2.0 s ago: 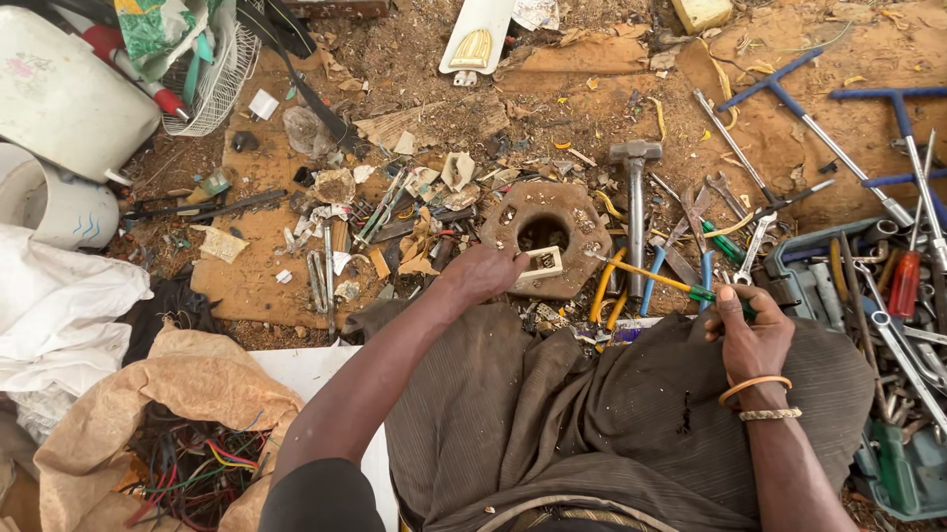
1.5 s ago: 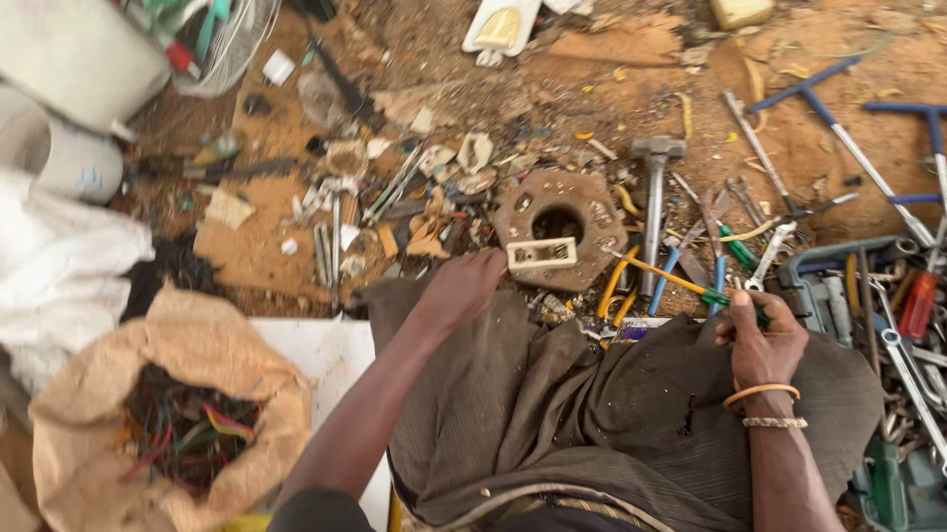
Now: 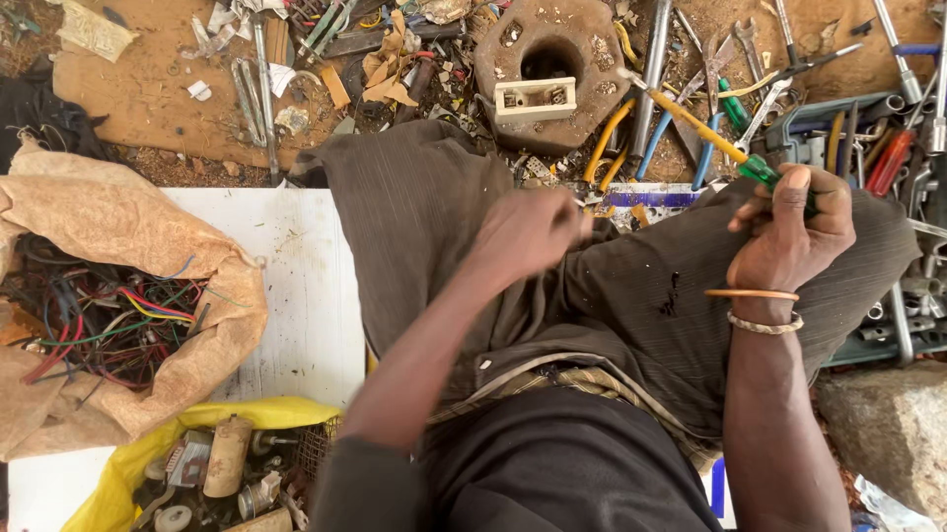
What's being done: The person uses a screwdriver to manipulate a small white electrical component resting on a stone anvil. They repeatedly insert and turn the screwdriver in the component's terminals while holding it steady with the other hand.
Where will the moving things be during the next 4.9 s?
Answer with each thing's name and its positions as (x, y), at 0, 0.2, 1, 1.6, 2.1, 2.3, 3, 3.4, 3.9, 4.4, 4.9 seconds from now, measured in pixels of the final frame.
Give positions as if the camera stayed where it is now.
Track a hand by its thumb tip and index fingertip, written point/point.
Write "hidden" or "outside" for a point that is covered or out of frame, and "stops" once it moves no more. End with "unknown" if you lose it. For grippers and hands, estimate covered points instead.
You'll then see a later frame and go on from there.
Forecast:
small white electrical component: (534, 99) (534, 99) (534, 99) (551, 85) (552, 84) (553, 84) (555, 87) stops
yellow screwdriver with green handle: (716, 140) (700, 145) (697, 155) (629, 83) (591, 44) (591, 48) (567, 38) (569, 41) (577, 55) (578, 51) (516, 5)
left hand: (589, 229)/(565, 227) (539, 346)/(540, 335) (483, 135)/(481, 63) (534, 134)/(546, 78) (537, 129)/(554, 76) (540, 129)/(560, 85) (539, 130)/(556, 91) (539, 128)/(561, 93) (542, 125)/(559, 97) (541, 123)/(560, 95) (547, 127)/(552, 81)
right hand: (802, 171)/(780, 181) (783, 168)/(768, 173) (757, 169)/(764, 165) (668, 85)/(700, 84) (615, 48)/(645, 23) (613, 56)/(636, 24) (586, 45)/(600, 16) (595, 58)/(602, 31) (629, 71)/(610, 45) (640, 63)/(613, 46) outside/(564, 6)

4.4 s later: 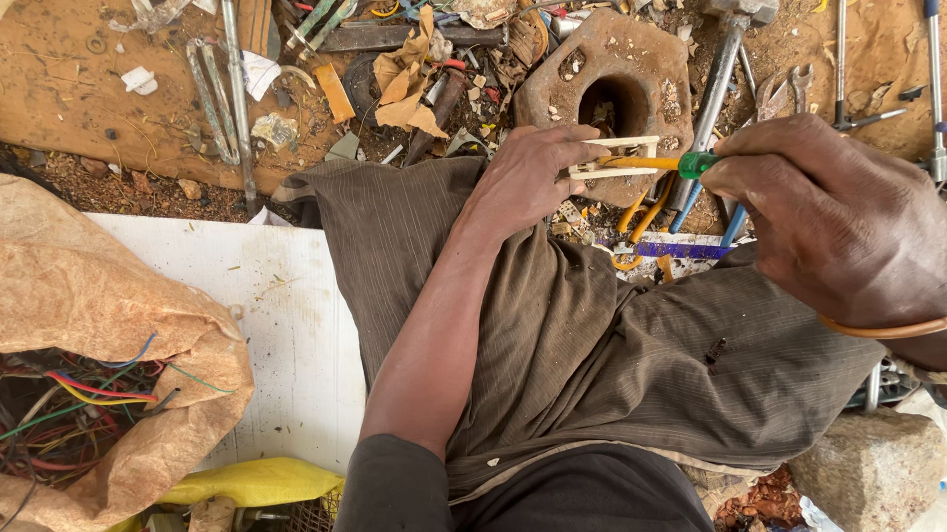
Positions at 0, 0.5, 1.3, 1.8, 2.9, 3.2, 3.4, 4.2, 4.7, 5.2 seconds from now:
small white electrical component: (613, 157) (616, 158) (623, 159) (623, 156) (625, 155) (625, 156) (626, 155) stops
yellow screwdriver with green handle: (678, 164) (653, 148) (675, 123) (697, 133) (707, 138) (685, 135) (667, 124) (691, 139) (672, 139) (689, 140)
left hand: (578, 185)/(603, 155) (582, 186)/(593, 133) (585, 183)/(602, 131) (591, 180)/(617, 143) (592, 187)/(616, 143) (595, 186)/(616, 149) (597, 182)/(619, 147) (596, 180)/(620, 150) (600, 189)/(621, 152) (595, 192)/(622, 153)
right hand: (755, 200)/(731, 179) (767, 101)/(720, 166) (814, 83)/(747, 122) (884, 97)/(793, 130) (908, 102)/(817, 137) (845, 97)/(780, 130) (834, 68)/(758, 114) (876, 127)/(784, 145) (842, 135)/(766, 143) (886, 144)/(801, 153)

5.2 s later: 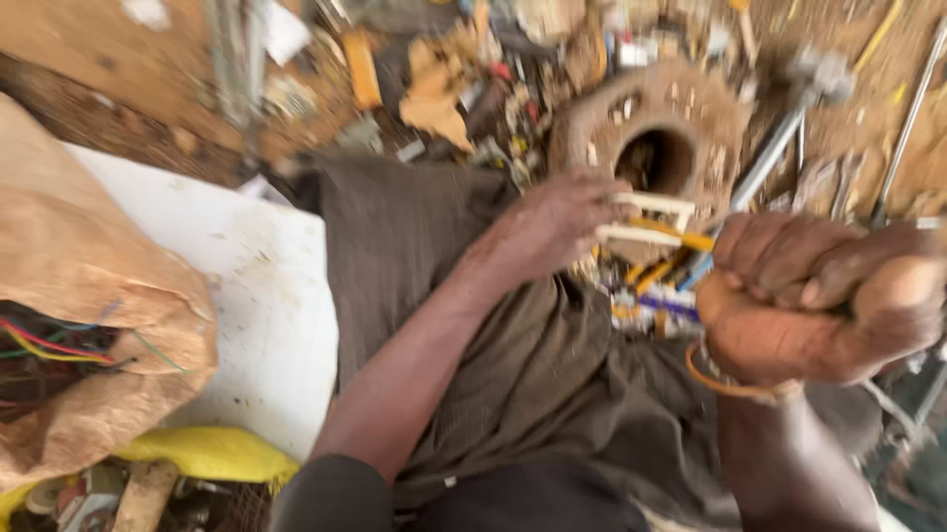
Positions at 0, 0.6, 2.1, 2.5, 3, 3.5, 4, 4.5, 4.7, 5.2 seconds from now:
yellow screwdriver with green handle: (707, 244) (715, 275) (708, 241) (706, 252) (731, 246) (712, 235) (711, 230) (718, 247) (712, 259) (716, 272)
left hand: (599, 240)/(636, 209) (606, 230)/(634, 206) (605, 223)/(647, 211) (610, 227)/(638, 218) (615, 230)/(649, 206) (603, 229)/(637, 204) (603, 229)/(635, 202) (608, 228)/(631, 208) (601, 228)/(632, 216) (634, 231)/(644, 215)
right hand: (906, 324)/(817, 295) (721, 322)/(760, 271) (784, 296)/(770, 258) (734, 304)/(758, 287) (767, 311)/(772, 273) (760, 315)/(746, 239) (776, 311)/(751, 233) (758, 297)/(760, 249) (715, 285)/(753, 292) (747, 315)/(771, 309)

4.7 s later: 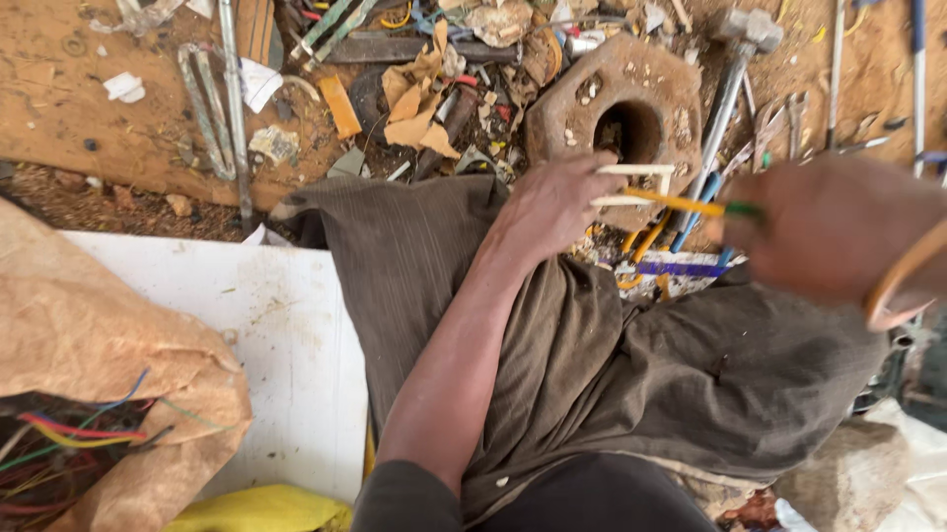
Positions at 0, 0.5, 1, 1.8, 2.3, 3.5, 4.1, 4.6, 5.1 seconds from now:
small white electrical component: (632, 185) (640, 189) (635, 182) (643, 181) (643, 181) (630, 151) (635, 157) (637, 146) (640, 153)
yellow screwdriver with green handle: (701, 207) (706, 221) (710, 195) (706, 192) (718, 184) (740, 169) (726, 198) (734, 172) (726, 151)
left hand: (588, 208)/(615, 190) (622, 202)/(626, 186) (601, 208)/(622, 190) (610, 194)/(640, 173) (618, 203)/(629, 152) (614, 189)/(603, 138) (608, 195)/(609, 145) (609, 184)/(613, 128) (633, 181)/(609, 138)
right hand: (711, 229)/(746, 229) (746, 251)/(765, 242) (733, 220)/(746, 210) (755, 250)/(748, 195) (883, 174)/(820, 184) (749, 180)/(728, 168) (768, 225)/(747, 198) (769, 171)/(761, 188) (809, 198)/(736, 164)

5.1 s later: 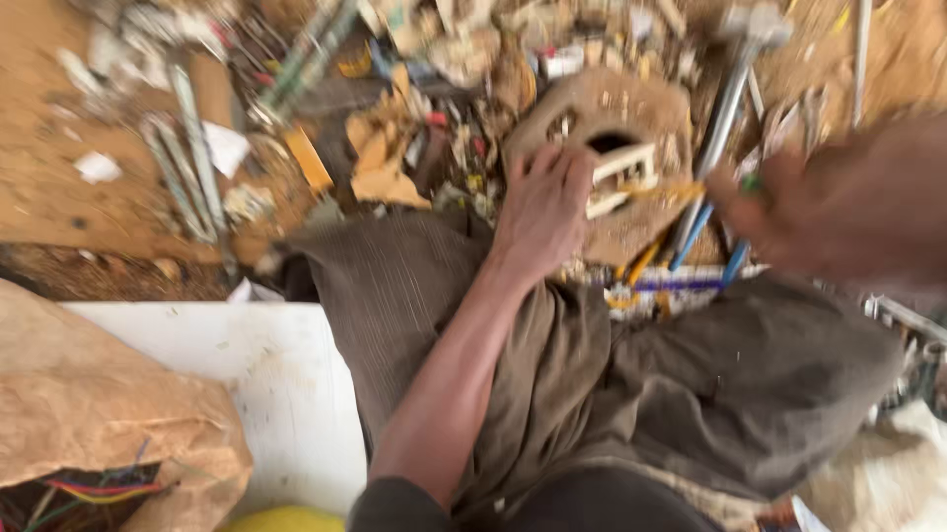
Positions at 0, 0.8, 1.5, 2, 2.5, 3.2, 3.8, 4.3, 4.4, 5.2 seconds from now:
small white electrical component: (618, 177) (620, 183) (615, 177) (623, 186) (626, 186) (625, 185) (625, 181) (634, 189) (632, 187) (623, 181)
yellow screwdriver with green handle: (698, 189) (711, 212) (707, 201) (712, 211) (698, 202) (711, 203) (703, 193) (710, 222) (712, 216) (709, 203)
left hand: (613, 205)/(585, 164) (589, 217)/(587, 174) (595, 210)/(586, 166) (601, 220)/(594, 166) (609, 219)/(602, 174) (611, 220)/(603, 169) (614, 210)/(606, 166) (608, 214)/(610, 177) (609, 200)/(611, 187) (608, 207)/(606, 167)
right hand: (784, 244)/(710, 202) (745, 230)/(747, 214) (732, 206)/(738, 193) (764, 220)/(737, 211) (783, 235)/(727, 204) (749, 222)/(730, 202) (754, 236)/(724, 181) (769, 257)/(723, 203) (799, 258)/(727, 204) (774, 239)/(739, 191)

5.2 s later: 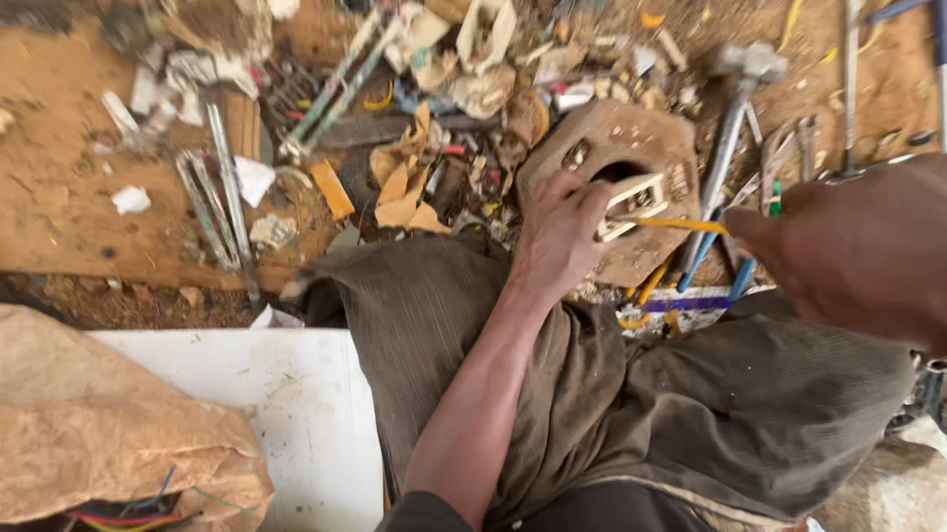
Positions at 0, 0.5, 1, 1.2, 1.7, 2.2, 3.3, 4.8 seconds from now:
small white electrical component: (629, 205) (622, 213) (612, 208) (608, 199) (612, 196) stops
yellow screwdriver with green handle: (713, 226) (750, 261) (748, 261) (743, 265) (710, 281) (692, 278) (683, 285) (725, 252)
left hand: (615, 230)/(612, 193) (605, 245)/(609, 188) (560, 230)/(605, 182) (550, 211)/(616, 166) (619, 214)/(616, 149) (621, 222)/(618, 149) (609, 226)/(619, 147) (633, 212)/(623, 143)
right hand: (778, 261)/(741, 215) (767, 291)/(756, 263) (767, 296)/(758, 265) (761, 292)/(755, 266) (727, 309)/(731, 283) (720, 313)/(718, 291) (708, 315)/(706, 294) (756, 268)/(738, 255)

